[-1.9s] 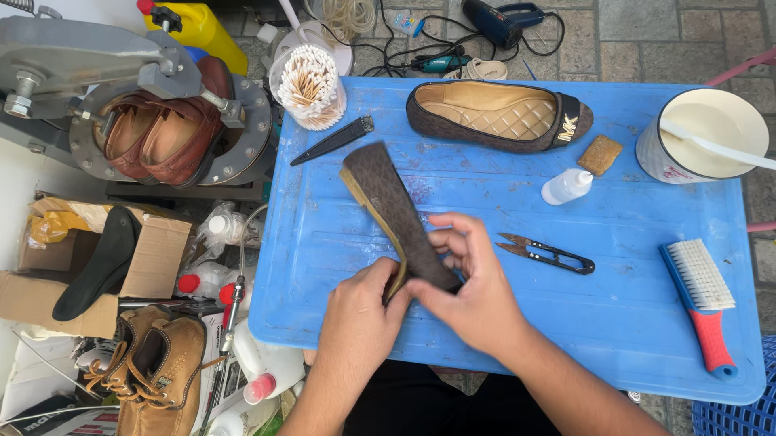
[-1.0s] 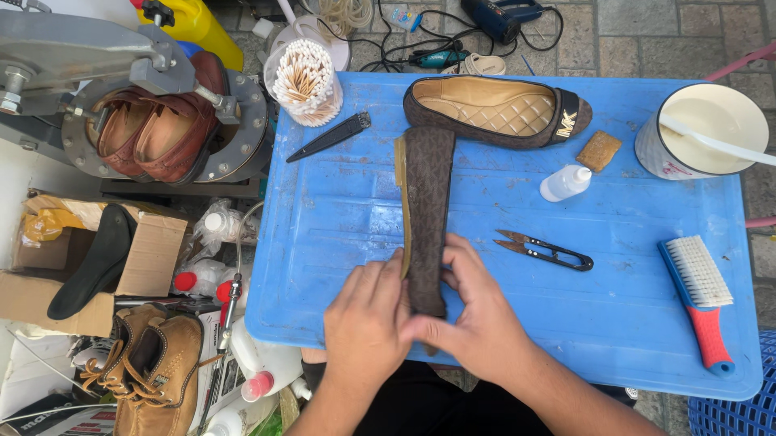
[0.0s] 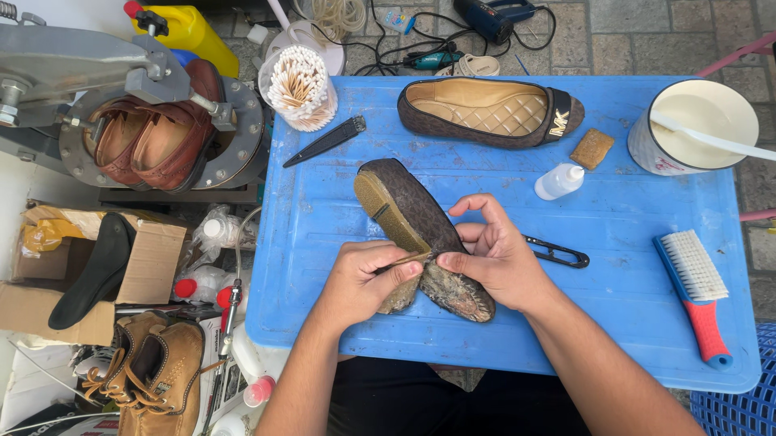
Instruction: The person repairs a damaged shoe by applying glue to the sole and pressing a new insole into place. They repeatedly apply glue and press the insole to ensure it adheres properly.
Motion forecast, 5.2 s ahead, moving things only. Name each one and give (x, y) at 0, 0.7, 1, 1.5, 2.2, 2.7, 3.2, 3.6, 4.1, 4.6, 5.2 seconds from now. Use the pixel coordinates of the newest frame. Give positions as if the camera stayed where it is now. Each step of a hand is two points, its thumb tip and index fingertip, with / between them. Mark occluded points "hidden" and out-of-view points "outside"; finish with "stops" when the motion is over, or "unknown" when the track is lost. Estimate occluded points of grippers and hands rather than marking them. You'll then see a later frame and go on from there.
brown flat shoe with peeling sole: (421, 240) (416, 240) (417, 238) (420, 240) (419, 241) (418, 245) (423, 248) (419, 258) (416, 246) (407, 236) (404, 242)
left hand: (420, 268)/(418, 264) (445, 267)/(402, 288) (425, 272)/(407, 290) (415, 272)/(387, 280) (419, 267)/(404, 285) (414, 274)/(399, 291) (415, 273)/(394, 290) (407, 277)/(391, 298) (440, 319)/(420, 233) (405, 248)/(401, 226) (401, 242)/(394, 228)
right hand: (443, 258)/(450, 214) (435, 269)/(439, 213) (433, 264)/(435, 214) (439, 258)/(444, 208) (432, 257)/(432, 193) (428, 263)/(423, 199) (435, 260)/(424, 196) (430, 266)/(425, 201) (433, 238)/(436, 193) (418, 246)/(430, 196) (416, 254)/(427, 205)

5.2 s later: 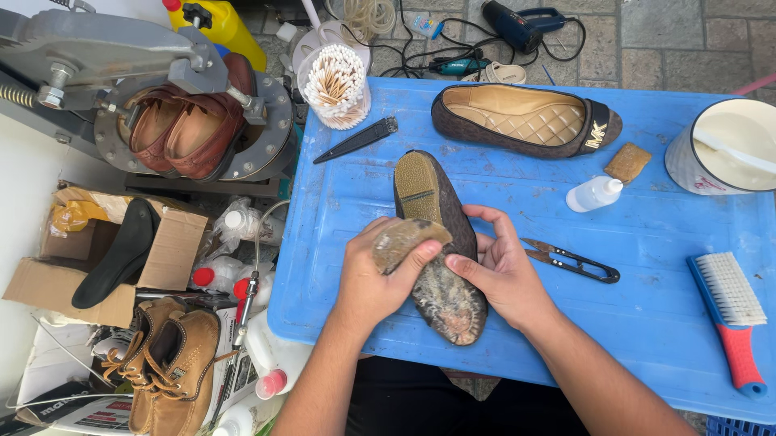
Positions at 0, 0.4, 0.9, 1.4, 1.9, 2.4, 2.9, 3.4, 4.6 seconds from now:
brown flat shoe with peeling sole: (439, 246) (469, 230) (486, 229) (463, 238) (465, 234) (469, 242) (471, 245) (465, 240) (458, 241)
left hand: (439, 246)/(431, 231) (529, 279)/(499, 261) (537, 259)/(501, 248) (469, 270)/(447, 220) (481, 264)/(469, 246) (483, 269)/(463, 273) (482, 275)/(465, 277) (494, 263)/(478, 261) (477, 262)/(465, 262)
right hand: (449, 258)/(461, 209) (476, 281)/(505, 203) (469, 286)/(509, 200) (496, 276)/(493, 253) (489, 325)/(500, 257) (507, 270)/(501, 257) (507, 256)/(500, 252) (499, 271)/(496, 248) (498, 249)/(490, 241)

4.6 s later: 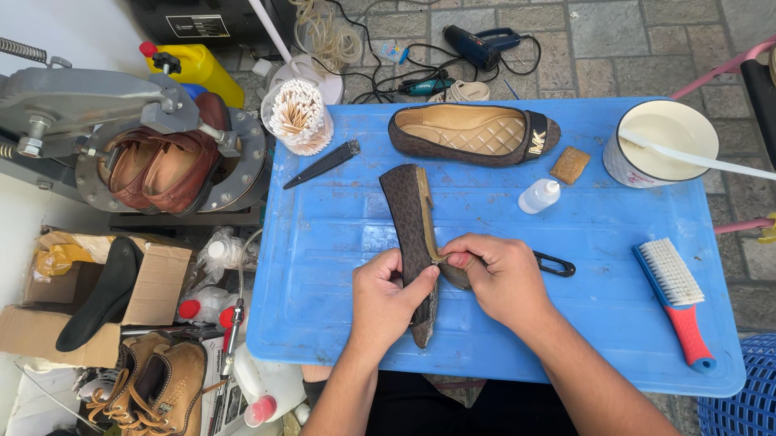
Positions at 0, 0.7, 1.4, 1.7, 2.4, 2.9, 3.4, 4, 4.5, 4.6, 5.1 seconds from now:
brown flat shoe with peeling sole: (416, 252) (414, 249) (405, 256) (407, 256) (397, 269) (389, 264) (389, 264) (393, 257) (400, 254) (399, 252) (407, 252)
white enamel mug with long white brush: (662, 144) (662, 144) (662, 144) (662, 144) (662, 144) (662, 144) (631, 146) (628, 156) stops
left hand: (435, 270)/(424, 272) (425, 267)/(419, 270) (437, 262)/(432, 245) (425, 264)/(422, 258) (403, 275)/(409, 270) (401, 272)/(400, 263) (395, 270)/(393, 255) (402, 263)/(398, 247) (417, 258)/(412, 245) (420, 259)/(418, 248) (422, 257)/(423, 249)
right hand: (453, 257)/(445, 249) (453, 238)/(448, 236) (437, 268)/(438, 259) (445, 259)/(440, 252) (450, 302)/(438, 265) (441, 301)/(453, 260) (594, 186)/(642, 83) (506, 234)/(550, 160) (431, 269)/(414, 242) (437, 262)/(418, 239) (440, 234)/(432, 229)

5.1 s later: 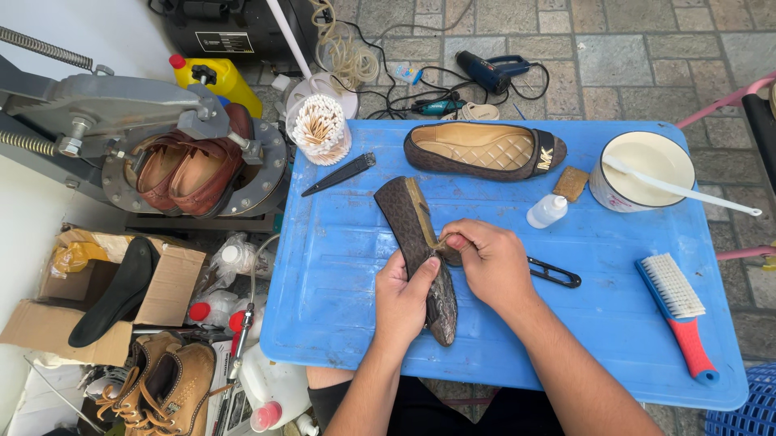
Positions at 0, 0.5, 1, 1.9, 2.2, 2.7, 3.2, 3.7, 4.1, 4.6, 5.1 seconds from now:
small clear glue bottle: (547, 211) (547, 211) (547, 211) (547, 211) (547, 211) (547, 211) (547, 211) (544, 199) (476, 268) (457, 264) (460, 262)
left hand: (434, 259)/(435, 252) (433, 259)/(435, 251) (428, 262)/(428, 246) (412, 241)/(406, 235) (448, 256)/(455, 222) (404, 203)/(441, 213) (397, 194)/(438, 211) (410, 193)/(446, 209) (420, 177)/(452, 202) stops
right hand: (453, 238)/(445, 232) (448, 228)/(440, 226) (446, 229)/(439, 222) (417, 343)/(454, 248) (434, 332)/(446, 255) (450, 328)/(451, 254) (536, 252)/(596, 211) (522, 210)/(543, 181) (460, 295)/(466, 254) (442, 290)/(444, 243) (445, 286)/(448, 244)

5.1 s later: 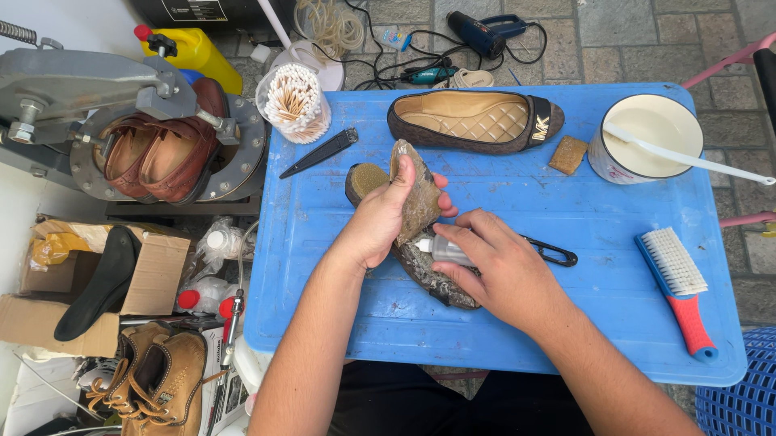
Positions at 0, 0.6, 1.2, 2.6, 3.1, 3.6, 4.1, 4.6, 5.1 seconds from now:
left hand: (401, 157)/(442, 183) (387, 158)/(433, 182) (384, 158)/(431, 183) (369, 150)/(423, 176) (362, 149)/(414, 171) (357, 153)/(404, 165) (351, 157)/(406, 172) (340, 160)/(401, 172) (333, 158)/(395, 171)
right hand: (437, 273)/(439, 229) (441, 260)/(456, 229) (438, 266)/(456, 234) (423, 276)/(442, 243) (429, 271)/(448, 242) (439, 257)/(462, 232) stops

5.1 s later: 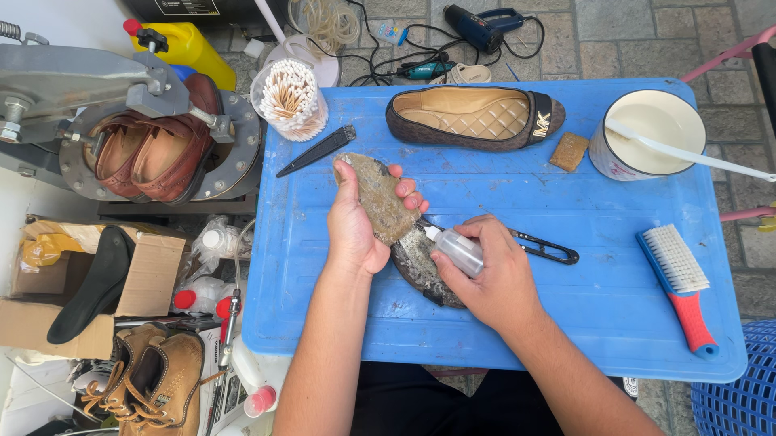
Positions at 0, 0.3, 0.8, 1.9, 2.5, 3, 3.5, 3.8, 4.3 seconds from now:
brown flat shoe with peeling sole: (405, 233) (405, 233) (407, 234) (415, 242) (422, 239) (418, 237) stops
small clear glue bottle: (457, 249) (457, 248) (450, 261) (462, 302) (468, 266) (458, 263) (453, 263) stops
left hand: (332, 161)/(393, 173) (328, 162)/(392, 173) (354, 155)/(406, 168) (435, 242)/(456, 220) (442, 177)/(454, 204) (420, 171)/(449, 199) (413, 168)/(446, 196) (409, 165)/(444, 195) (402, 160)/(440, 188)
right hand: (436, 255)/(461, 232) (435, 254)/(462, 231) (431, 273)/(451, 245) (450, 329)/(446, 294) (449, 280)/(464, 251) (439, 274)/(455, 245) stops

